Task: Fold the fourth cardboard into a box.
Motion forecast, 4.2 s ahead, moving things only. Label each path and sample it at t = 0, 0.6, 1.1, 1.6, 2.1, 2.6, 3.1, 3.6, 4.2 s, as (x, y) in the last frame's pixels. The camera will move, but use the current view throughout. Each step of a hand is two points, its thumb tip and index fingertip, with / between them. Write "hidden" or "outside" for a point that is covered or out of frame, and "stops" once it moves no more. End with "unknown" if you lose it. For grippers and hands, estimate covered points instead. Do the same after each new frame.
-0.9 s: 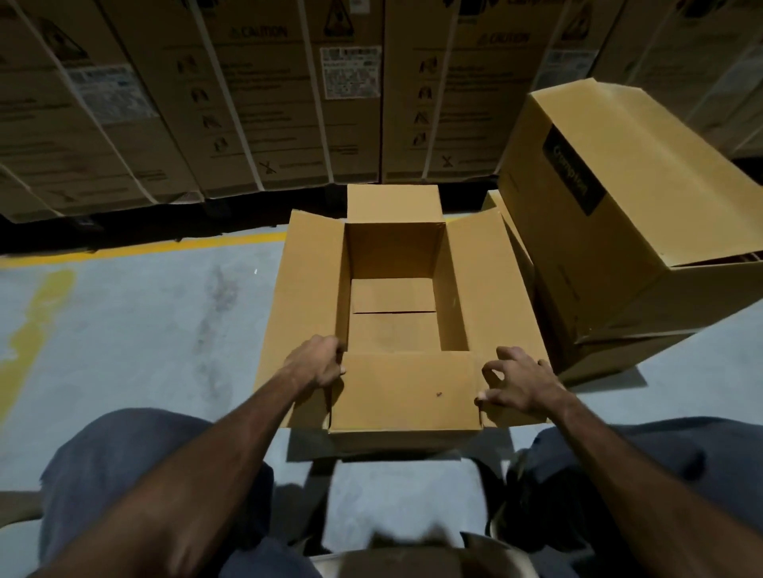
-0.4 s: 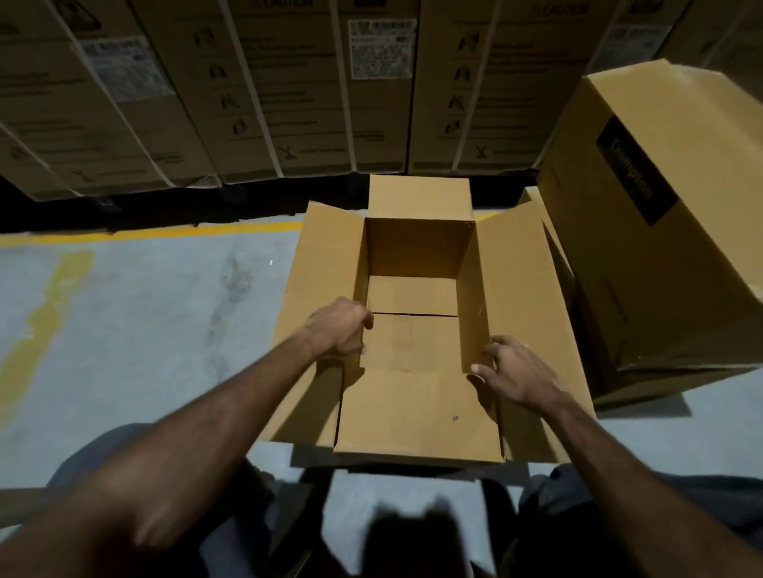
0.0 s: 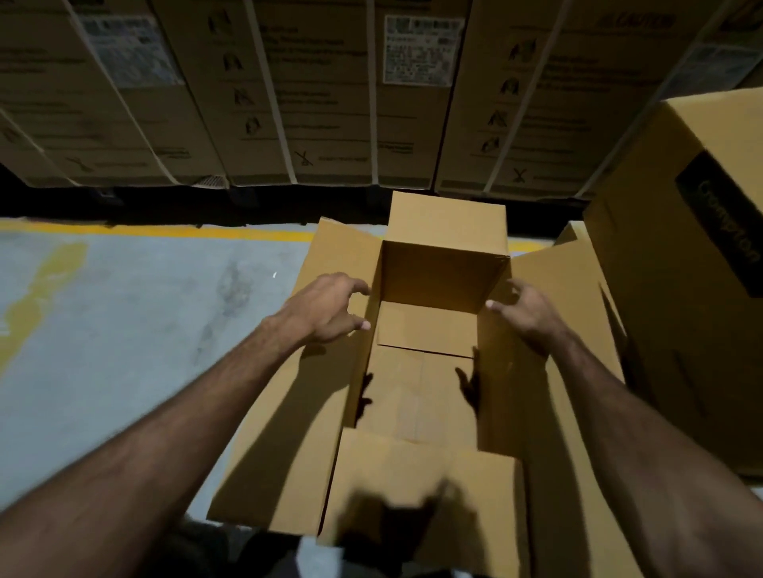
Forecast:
brown cardboard box with torn tape marks: (427, 375) (425, 365) (429, 380) (451, 406) (442, 409) (435, 395) (442, 390) (455, 426) (419, 434)
left hand: (372, 321)/(367, 285) (341, 302)/(334, 270) (334, 329)/(312, 288) (409, 347)/(407, 290) (428, 443)/(429, 380) (429, 430)/(392, 359) (420, 384)/(358, 355) (410, 446)/(347, 371) (377, 449)/(340, 414)
right hand: (486, 302)/(508, 279) (501, 216)/(506, 226) (489, 327)/(497, 306) (574, 369)/(604, 360) (495, 393)/(498, 377) (458, 435)/(518, 382) (480, 408)/(515, 374) (509, 461)/(567, 404) (459, 476)/(490, 436)

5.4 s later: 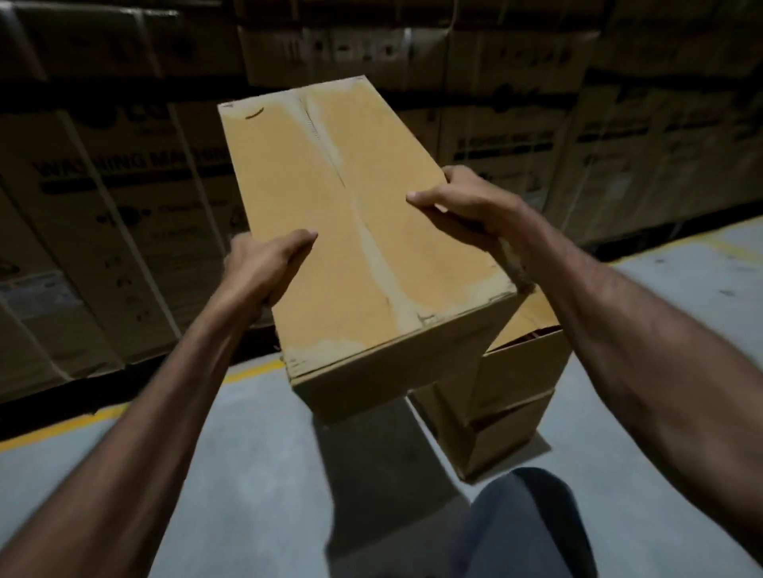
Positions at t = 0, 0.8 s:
brown cardboard box with torn tape marks: (364, 244) (505, 236)
left hand: (316, 230)/(298, 250) (472, 196)/(456, 211)
right hand: (410, 198)/(423, 198) (536, 183)/(546, 176)

